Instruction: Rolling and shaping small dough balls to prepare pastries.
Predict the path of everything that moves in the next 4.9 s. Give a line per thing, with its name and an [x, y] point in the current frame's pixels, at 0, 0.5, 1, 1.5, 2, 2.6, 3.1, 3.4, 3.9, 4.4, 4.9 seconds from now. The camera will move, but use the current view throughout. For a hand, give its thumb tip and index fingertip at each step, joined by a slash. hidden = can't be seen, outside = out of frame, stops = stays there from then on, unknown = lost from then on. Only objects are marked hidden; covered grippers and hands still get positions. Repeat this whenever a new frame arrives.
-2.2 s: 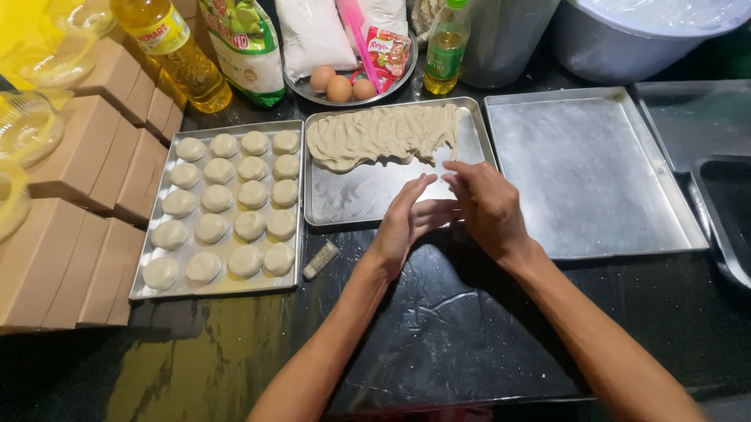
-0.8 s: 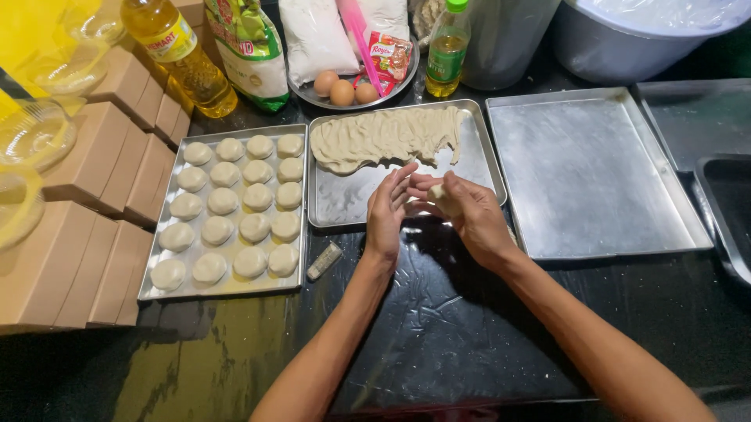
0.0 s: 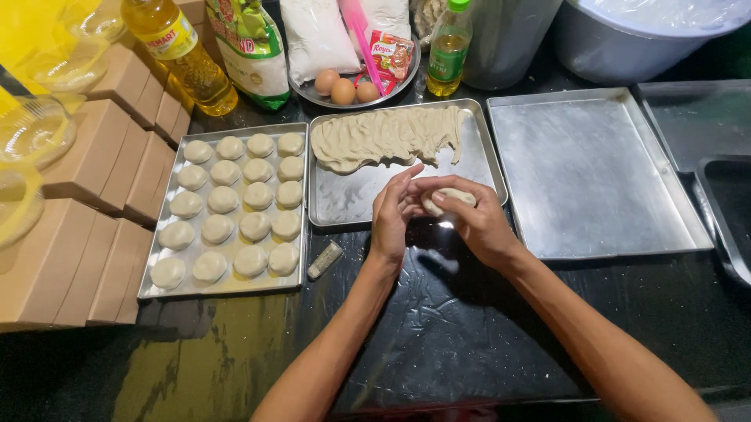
small lump of pale dough: [448, 200] [438, 219] [427, 237] [440, 233] [442, 210] [415, 210] [432, 200] [432, 190] [436, 195] [412, 192] [420, 199]
left hand: [400, 178]/[421, 167] [390, 173]/[424, 167] [384, 175]/[429, 167] [424, 188]/[468, 190] [435, 188]/[458, 192] [399, 176]/[428, 163] [415, 179]/[431, 180] [416, 177]/[440, 189] [414, 173]/[440, 204] [416, 177]/[432, 193] [405, 170]/[444, 197]
right hand: [439, 196]/[418, 186] [448, 182]/[432, 195] [409, 249]/[395, 199] [434, 189]/[451, 139] [479, 171]/[446, 158] [408, 230]/[407, 180] [444, 199]/[431, 174] [435, 211]/[425, 168] [443, 206]/[433, 182] [419, 219]/[411, 166] [432, 212]/[421, 181]

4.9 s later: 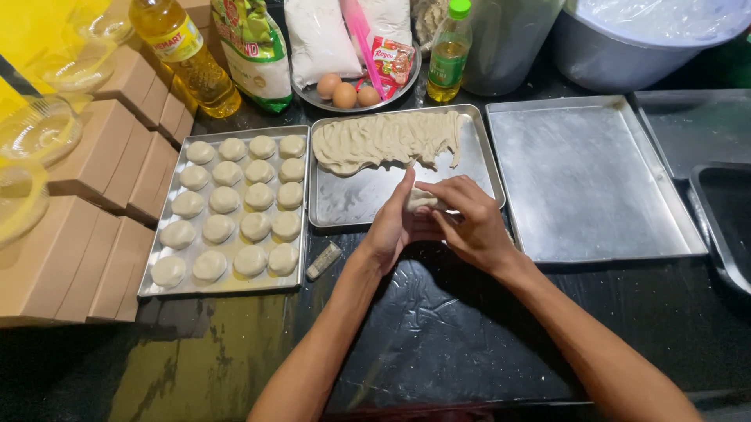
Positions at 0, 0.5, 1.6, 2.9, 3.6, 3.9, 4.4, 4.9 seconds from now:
small lump of pale dough: [421, 200] [413, 201] [406, 211] hidden hidden [427, 214] [406, 224] [424, 210]
left hand: [406, 172]/[445, 199] [393, 164]/[427, 190] [410, 181]/[401, 223] [383, 189]/[449, 183] [447, 199]/[489, 219] [446, 209]/[455, 189] [396, 178]/[406, 231] [392, 178]/[436, 193]
right hand: [433, 213]/[422, 183] [438, 213]/[412, 184] [440, 201]/[433, 182] [379, 274]/[379, 202] [453, 193]/[461, 168] [470, 190]/[464, 169] [444, 201]/[435, 185] [425, 221]/[423, 188]

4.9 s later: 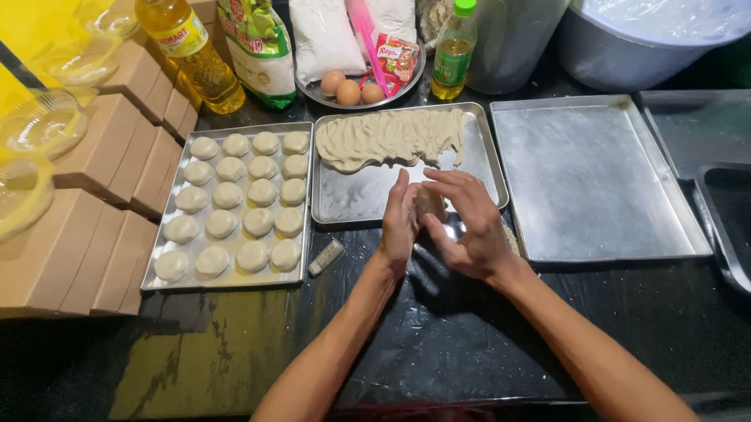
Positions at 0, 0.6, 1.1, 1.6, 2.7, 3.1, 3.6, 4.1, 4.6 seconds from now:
small lump of pale dough: [428, 206] [444, 206] [457, 205] hidden [426, 209] [410, 215] [448, 208] [487, 202] [472, 211]
left hand: [397, 174]/[440, 190] [410, 174]/[449, 176] [384, 172]/[422, 168] [373, 172]/[433, 168] [439, 187]/[449, 180] [399, 176]/[414, 216] [401, 178]/[443, 174] [407, 176]/[434, 176] [378, 174]/[429, 169]
right hand: [430, 217]/[428, 183] [451, 183]/[464, 194] [429, 192]/[436, 191] [378, 266]/[385, 195] [473, 180]/[464, 165] [438, 208]/[433, 190] [437, 200]/[438, 193] [500, 163]/[478, 197] [409, 221]/[396, 196]

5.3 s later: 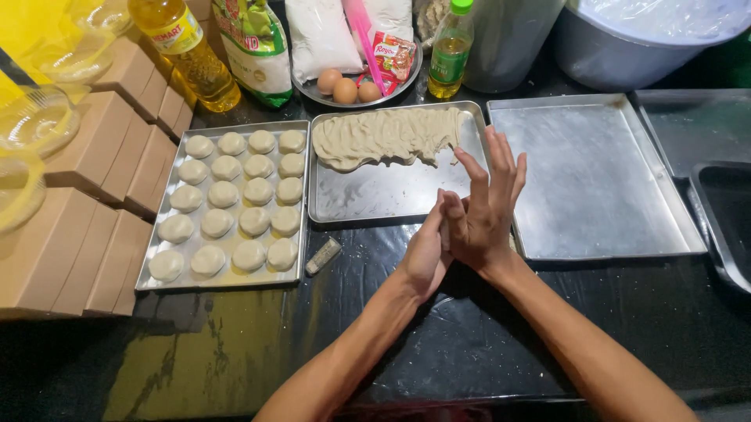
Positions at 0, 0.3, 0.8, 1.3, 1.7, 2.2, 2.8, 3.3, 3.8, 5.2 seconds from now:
small lump of pale dough: [449, 222] [440, 228] [422, 203] [405, 213] [408, 208] [403, 207] [452, 211] [450, 204] [437, 213] [435, 202]
left hand: [437, 196]/[471, 201] [429, 188]/[471, 199] [433, 186]/[439, 176] [392, 174]/[415, 197] [387, 170]/[417, 171] [372, 171]/[388, 168] [382, 171]/[409, 169] [388, 175]/[416, 177] [382, 174]/[413, 175] [377, 170]/[410, 173]
right hand: [445, 194]/[460, 150] [431, 186]/[443, 178] [457, 181]/[441, 182] [406, 229]/[406, 196] [415, 224]/[404, 189] [413, 218]/[420, 207] [456, 174]/[448, 182] [430, 182]/[416, 189] [422, 190]/[401, 196] [424, 196]/[403, 198]

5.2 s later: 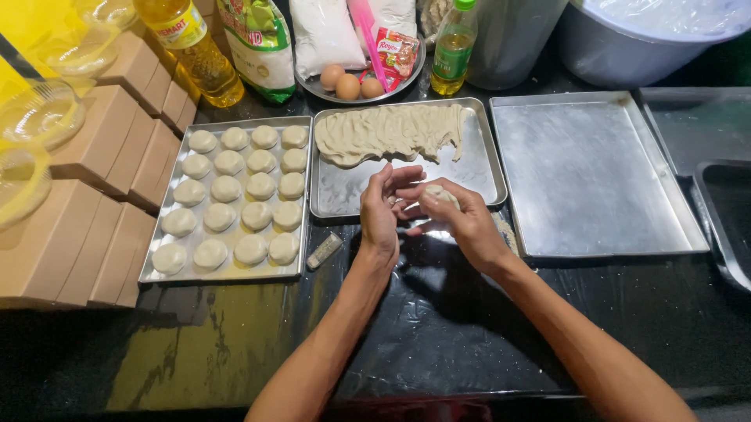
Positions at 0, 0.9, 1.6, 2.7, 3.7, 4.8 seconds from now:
small lump of pale dough: [441, 199] [427, 218] [450, 230] hidden [434, 227] hidden
left hand: [383, 167]/[417, 170] [375, 169]/[418, 166] [432, 183]/[484, 188] [424, 174]/[445, 202] [415, 170]/[462, 180] [457, 191]/[509, 200]
right hand: [430, 193]/[409, 195] [416, 213]/[414, 163] [446, 189]/[473, 134] [435, 197]/[429, 175] [442, 202]/[441, 172] [471, 185]/[474, 153]

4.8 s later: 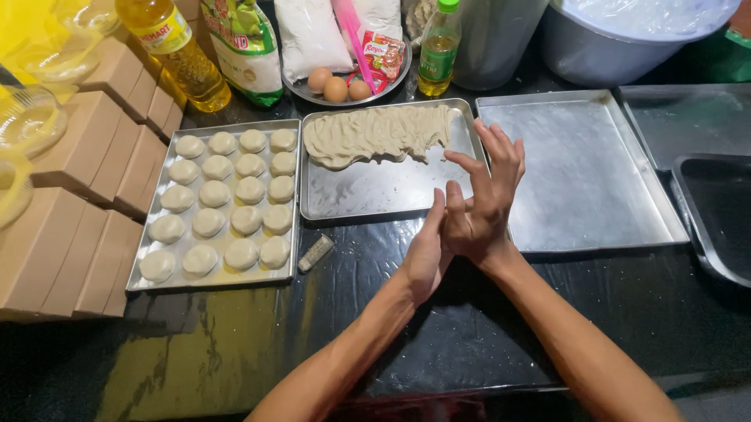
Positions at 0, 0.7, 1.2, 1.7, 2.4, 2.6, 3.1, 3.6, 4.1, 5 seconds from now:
small lump of pale dough: hidden [445, 240] [416, 224] [427, 224] [412, 202] [421, 209] [428, 190] [447, 211] [434, 206] [433, 211]
left hand: [437, 193]/[487, 201] [451, 206]/[462, 215] [395, 177]/[425, 228] [429, 184]/[438, 184] [382, 170]/[424, 174] [372, 169]/[405, 166] [368, 173]/[387, 178] [387, 180]/[410, 185] [369, 176]/[396, 180] [371, 176]/[404, 175]
right hand: [449, 187]/[450, 156] [448, 178]/[431, 175] [448, 179]/[417, 179] [454, 170]/[430, 176] [406, 210]/[404, 183] [404, 224]/[400, 182] [434, 181]/[418, 169] [453, 163]/[448, 209] [418, 188]/[400, 186] [410, 202]/[393, 191]

